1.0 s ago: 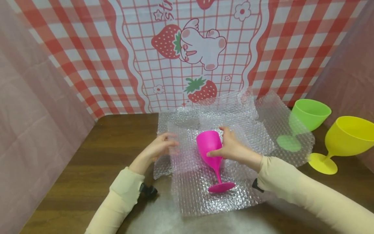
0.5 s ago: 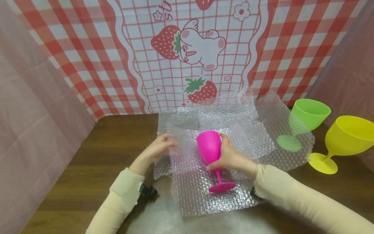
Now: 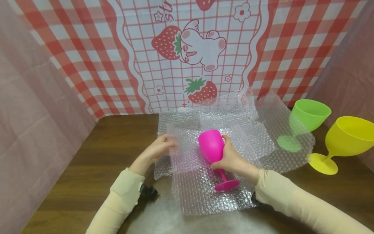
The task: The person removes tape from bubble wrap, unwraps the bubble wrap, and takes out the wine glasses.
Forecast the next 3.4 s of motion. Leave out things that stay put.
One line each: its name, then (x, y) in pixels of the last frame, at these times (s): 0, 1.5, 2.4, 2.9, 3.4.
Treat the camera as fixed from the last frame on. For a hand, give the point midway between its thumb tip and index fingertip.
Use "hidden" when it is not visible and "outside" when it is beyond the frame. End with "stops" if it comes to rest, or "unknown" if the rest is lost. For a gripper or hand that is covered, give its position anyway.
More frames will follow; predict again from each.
pink plastic wine glass: (214, 153) (242, 131) (297, 135) (328, 145) (341, 171)
right hand: (221, 150) (243, 137) (285, 140) (310, 154) (326, 175)

